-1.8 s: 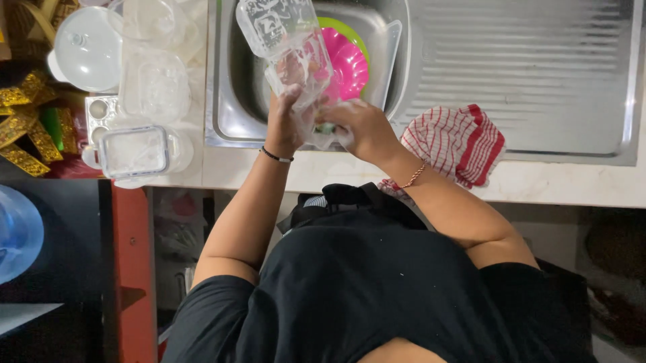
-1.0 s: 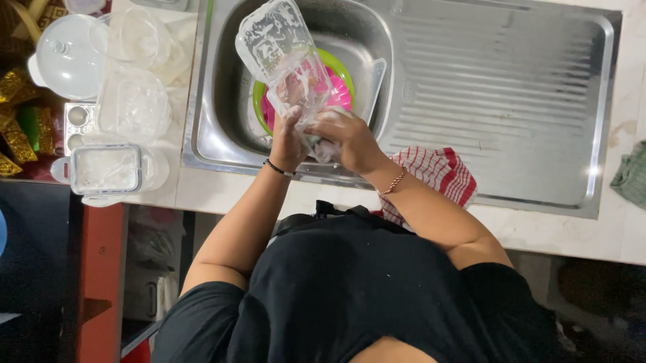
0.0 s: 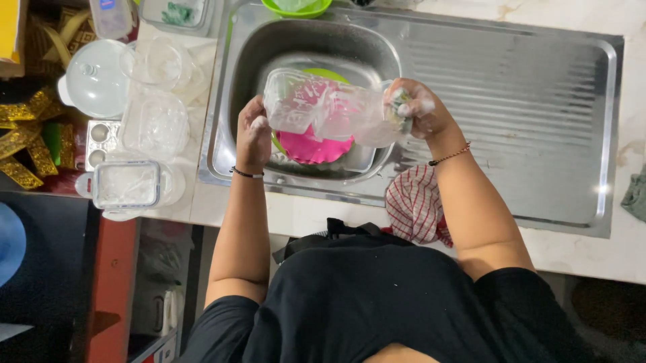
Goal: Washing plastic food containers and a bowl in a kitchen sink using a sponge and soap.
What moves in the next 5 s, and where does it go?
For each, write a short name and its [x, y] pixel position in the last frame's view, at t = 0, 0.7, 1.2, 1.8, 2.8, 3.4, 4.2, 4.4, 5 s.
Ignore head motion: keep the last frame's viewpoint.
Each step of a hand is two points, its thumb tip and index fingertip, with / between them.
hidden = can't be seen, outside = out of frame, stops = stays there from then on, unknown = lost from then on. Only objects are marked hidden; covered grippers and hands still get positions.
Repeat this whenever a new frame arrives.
clear three-compartment plastic container: [338, 109] [326, 94] [309, 79] [318, 86] [315, 83] [324, 95] [330, 92] [313, 82] [321, 81]
yellow and green sponge: [401, 106] [431, 48] [307, 108] [332, 97] [325, 126] [299, 110] [299, 102] [279, 121] [313, 111]
left hand: [262, 117]/[274, 100] [254, 99]/[265, 108] [254, 105]/[265, 119] [265, 103]/[274, 118] [256, 102]/[267, 116] [266, 101]/[279, 108] [283, 108]/[294, 121] [256, 101]/[276, 102] [253, 111]/[268, 110]
right hand: [404, 111]/[394, 100] [431, 37]/[434, 25] [306, 108]/[303, 87] [318, 100]/[328, 84] [321, 132]/[311, 117] [306, 115]/[289, 93] [308, 113]/[294, 95] [289, 143]/[272, 130] [308, 118]/[311, 105]

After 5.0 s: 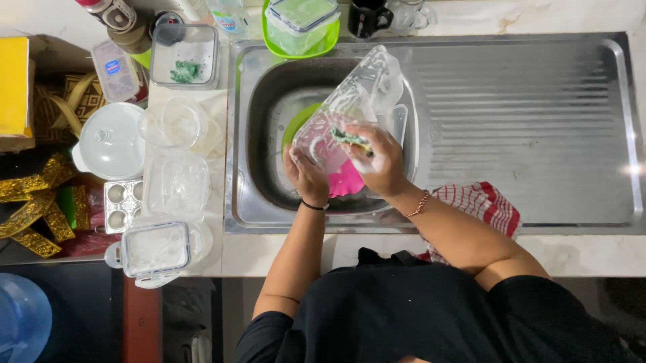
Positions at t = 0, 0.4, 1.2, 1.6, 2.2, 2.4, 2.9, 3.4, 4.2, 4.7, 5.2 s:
clear three-compartment plastic container: [349, 109] [353, 119] [365, 159] [340, 155] [317, 124] [301, 115] [320, 96] [311, 103] [312, 124] [323, 135] [312, 131]
yellow and green sponge: [352, 140] [363, 143] [372, 144] [358, 134] [321, 127] [319, 139] [335, 157] [361, 135] [353, 126] [368, 110] [357, 121]
left hand: [288, 148]/[301, 144] [304, 172]/[314, 174] [323, 173]/[321, 183] [298, 174]/[297, 186] [269, 143]/[279, 158] [248, 134]/[266, 144] [248, 131]/[268, 113] [238, 139]/[255, 125] [248, 156]/[261, 171] [263, 150]/[270, 167] [247, 144]/[260, 156]
right hand: [347, 146]/[351, 135] [355, 141]/[362, 132] [377, 153]/[379, 143] [357, 144]/[350, 135] [325, 150]/[314, 134] [321, 152]/[313, 134] [332, 158]/[327, 154] [356, 128]/[354, 120] [347, 124]/[346, 117] [368, 104]/[365, 96] [352, 111]/[355, 104]

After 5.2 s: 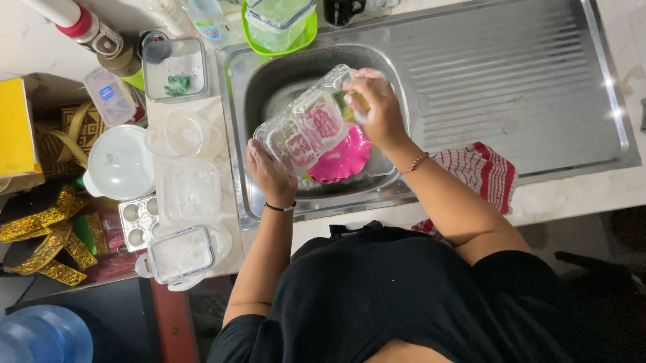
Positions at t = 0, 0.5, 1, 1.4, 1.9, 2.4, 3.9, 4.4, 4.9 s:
clear three-compartment plastic container: [313, 121] [305, 115] [314, 106] [318, 124] [432, 56] [457, 22] [445, 28] stops
yellow and green sponge: [355, 104] [362, 97] [358, 109] [383, 122] [462, 101] [456, 76] [448, 141] [441, 139] [397, 109]
pink scalloped plastic bowl: [333, 144] [333, 144] [333, 144] [333, 144] [333, 144] [333, 144] [337, 145] [330, 131] [358, 116]
left hand: [252, 143]/[266, 153] [242, 146]/[257, 139] [260, 144]/[274, 128] [257, 161]/[272, 143] [295, 171]/[296, 164] [329, 164]/[324, 159] [306, 139]/[298, 147] [295, 137]/[293, 148] [341, 152]/[346, 140]
right hand: [349, 95]/[351, 87] [365, 88]/[366, 82] [356, 100]/[360, 93] [386, 98]/[389, 75] [448, 95]/[456, 80] [447, 73]/[450, 63] [451, 146]/[441, 128] [444, 142]/[437, 123] [387, 106]/[383, 94]

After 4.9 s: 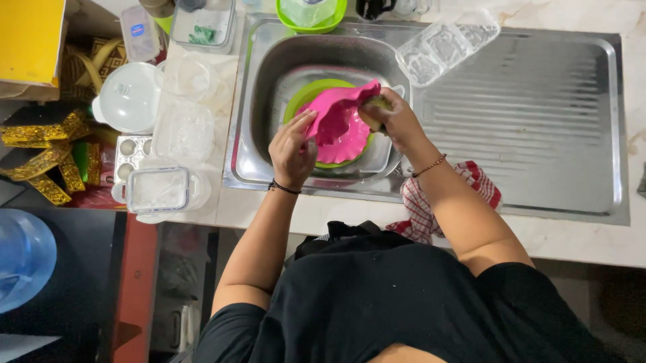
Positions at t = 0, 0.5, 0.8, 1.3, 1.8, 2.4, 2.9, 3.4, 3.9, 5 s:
yellow and green sponge: [374, 112] [377, 85] [341, 106] [311, 128] [337, 100] [322, 130] [353, 110] [306, 112] [315, 131] [211, 18]
pink scalloped plastic bowl: [336, 109] [330, 102] [323, 108] [339, 120] [347, 122] [349, 118] [349, 123] [360, 127] [355, 121] [352, 121]
left hand: [304, 135]/[308, 124] [296, 122]/[303, 102] [283, 115]/[295, 108] [283, 119]/[304, 113] [295, 121]/[308, 112] [294, 120]/[311, 115] [298, 120]/[313, 112] [300, 121]/[321, 112] [302, 122]/[320, 125] [291, 114]/[311, 107]
right hand: [366, 107]/[366, 95] [368, 80]/[383, 51] [340, 106]/[335, 88] [308, 153]/[296, 128] [304, 138]/[322, 94] [304, 167]/[312, 123] [320, 145]/[339, 104] [291, 152]/[297, 110] [320, 137]/[310, 115] [210, 22]/[213, 12]

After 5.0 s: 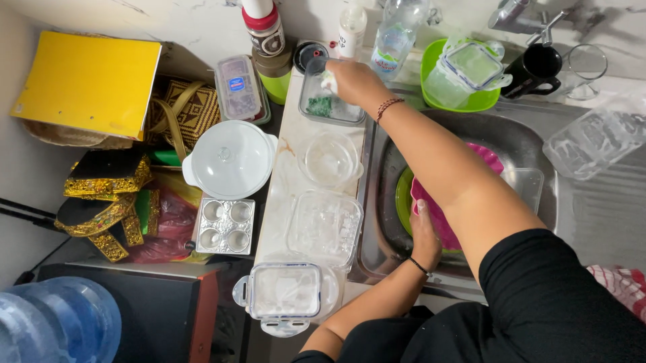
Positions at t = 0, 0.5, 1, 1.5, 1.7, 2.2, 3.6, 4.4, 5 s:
yellow and green sponge: [329, 81] [331, 77] [460, 136] [439, 196] [462, 185] [450, 198] [446, 220] [459, 214] [486, 199]
pink scalloped plastic bowl: [454, 194] [455, 195] [454, 198] [464, 213] [460, 207] [448, 193] [453, 190] stops
left hand: [421, 199]/[436, 189] [420, 199]/[435, 191] [412, 201]/[420, 185] [416, 204]/[430, 192] [417, 201]/[431, 189] [404, 196]/[418, 192] [410, 196]/[424, 199] [416, 203]/[427, 195] [413, 203]/[424, 194]
right hand: [327, 85]/[331, 74] [332, 81]/[328, 67] [481, 109]/[445, 123] [425, 224]/[431, 185] [438, 204]/[462, 168] [430, 219]/[442, 185] [445, 245]/[439, 219] [458, 230]/[456, 212] [476, 212]/[479, 198]

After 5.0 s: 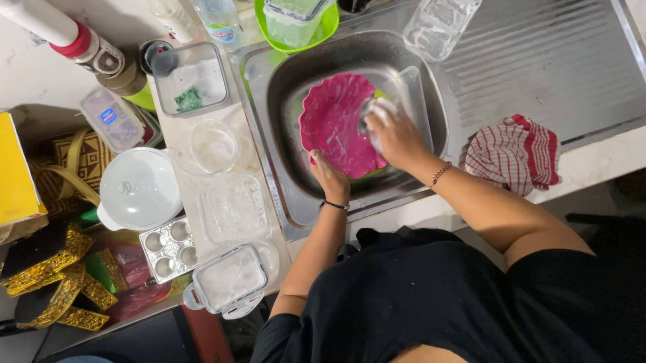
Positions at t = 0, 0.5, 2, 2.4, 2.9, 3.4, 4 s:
yellow and green sponge: [373, 115] [358, 121] [353, 144] [354, 140] [366, 118] [348, 154] [362, 141]
pink scalloped plastic bowl: [344, 124] [358, 130] [361, 129] [354, 127] [351, 127] [345, 122] [334, 124]
left hand: [312, 152]/[322, 138] [320, 150]/[333, 136] [321, 145]/[341, 139] [316, 146]/[331, 135] [317, 149]/[326, 133] [313, 148]/[324, 138] [301, 152]/[314, 141]
right hand: [371, 132]/[368, 117] [357, 141]/[349, 117] [354, 160]/[339, 137] [355, 156]/[339, 133] [365, 138]/[356, 113] [348, 168]/[337, 148] [371, 161]/[349, 139]

